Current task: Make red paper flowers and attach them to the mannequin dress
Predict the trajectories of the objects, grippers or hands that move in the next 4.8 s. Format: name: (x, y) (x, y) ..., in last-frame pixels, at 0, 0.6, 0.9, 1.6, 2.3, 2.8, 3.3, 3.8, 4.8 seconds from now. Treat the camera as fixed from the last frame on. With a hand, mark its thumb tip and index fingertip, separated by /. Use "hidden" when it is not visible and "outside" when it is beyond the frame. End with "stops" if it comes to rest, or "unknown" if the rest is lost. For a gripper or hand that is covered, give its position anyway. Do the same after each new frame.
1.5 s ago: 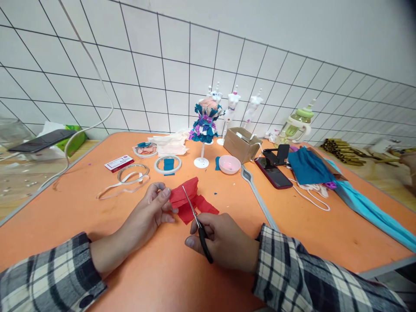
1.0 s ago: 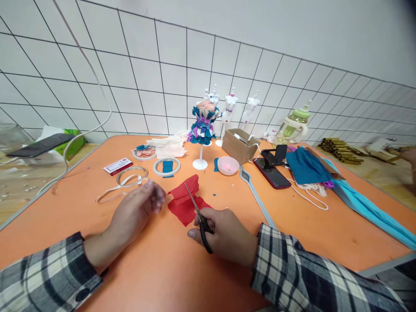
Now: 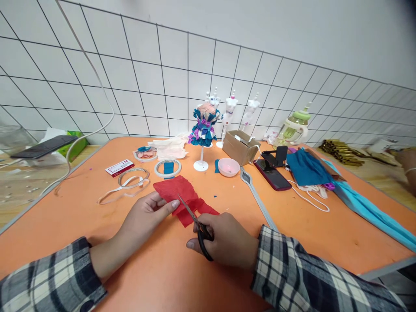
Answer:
red crepe paper: (176, 191) (175, 193) (176, 192) (176, 191) (174, 194) (173, 194) (175, 196) (177, 198) (179, 200)
left hand: (182, 202)/(183, 198) (183, 203)/(179, 194) (187, 206)/(183, 194) (188, 207)/(183, 193) (188, 210)/(181, 201) (182, 200)/(180, 187) (181, 203)/(180, 192) (185, 208)/(184, 192) (183, 202)/(184, 206)
right hand: (187, 248)/(198, 237) (184, 252)/(191, 248) (184, 252)/(191, 248) (184, 253)/(192, 247) (183, 252)/(193, 246) (185, 253)/(195, 245) (183, 257)/(191, 247) (183, 255)/(191, 247) (184, 252)/(194, 246)

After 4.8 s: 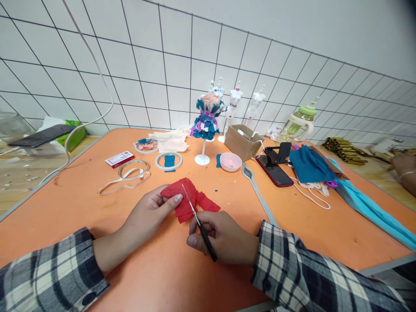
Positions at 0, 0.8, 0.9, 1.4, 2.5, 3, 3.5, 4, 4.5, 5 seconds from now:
left hand: (184, 195)/(184, 199) (185, 197)/(181, 186) (183, 197)/(180, 185) (181, 191)/(180, 194) (183, 192)/(180, 193) (185, 193)/(181, 194) stops

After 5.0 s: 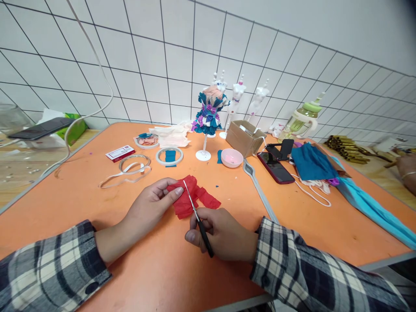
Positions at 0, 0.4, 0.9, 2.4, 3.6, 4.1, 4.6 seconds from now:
left hand: (188, 189)/(184, 190) (188, 189)/(184, 190) (186, 189)/(183, 191) (190, 189)/(186, 190) (186, 188)/(186, 195) stops

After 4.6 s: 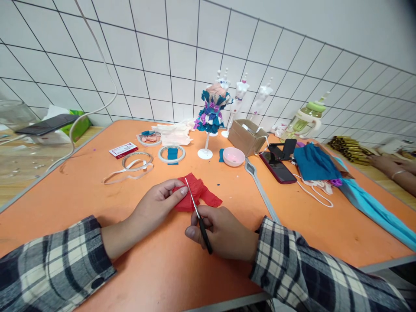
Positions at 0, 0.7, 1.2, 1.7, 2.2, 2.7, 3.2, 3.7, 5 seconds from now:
left hand: (192, 189)/(189, 195) (192, 190)/(190, 196) (192, 191)/(189, 197) (192, 191)/(188, 198) (192, 190)/(189, 198) (194, 191)/(190, 200) (190, 189)/(191, 196) (190, 192)/(187, 201) (192, 196)/(186, 205)

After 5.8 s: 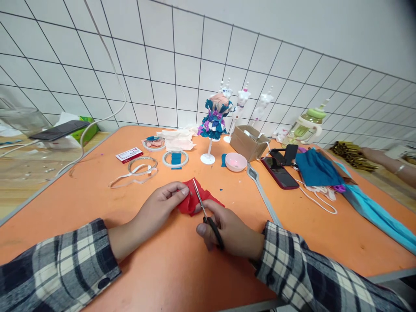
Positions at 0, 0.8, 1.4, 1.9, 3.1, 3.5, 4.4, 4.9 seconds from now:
black-handled scissors: (205, 216) (215, 184) (206, 188) (206, 185) (204, 181) (205, 182) stops
red crepe paper: (190, 197) (197, 181) stops
tape roll with loose white strip: (142, 166) (142, 166) (142, 166) (152, 167) (149, 166) (148, 165) (140, 169) (139, 166)
left hand: (191, 188)/(189, 197) (194, 230)/(207, 214) (154, 181)/(155, 174) (153, 178)/(152, 178) (154, 175)/(153, 172) (154, 175)/(153, 172) (153, 178)/(149, 183) (140, 192)/(153, 176)
right hand: (193, 229)/(194, 218) (213, 201)/(213, 178) (210, 208)/(212, 181) (207, 203)/(216, 191) (203, 196)/(214, 188) (203, 195)/(214, 187) (207, 195)/(219, 191) (206, 195)/(216, 191)

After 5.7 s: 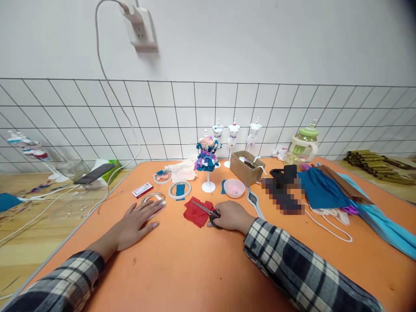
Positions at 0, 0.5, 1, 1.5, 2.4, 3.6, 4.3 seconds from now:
tape roll with loose white strip: (153, 201) (152, 201) (159, 207) (165, 212) (190, 222) (189, 217) (180, 232)
right hand: (209, 225)/(219, 220) (210, 228)/(221, 218) (210, 236)/(221, 222) (208, 231)/(219, 222) (215, 225)/(221, 221) (212, 224)/(215, 218) (202, 224)/(203, 209)

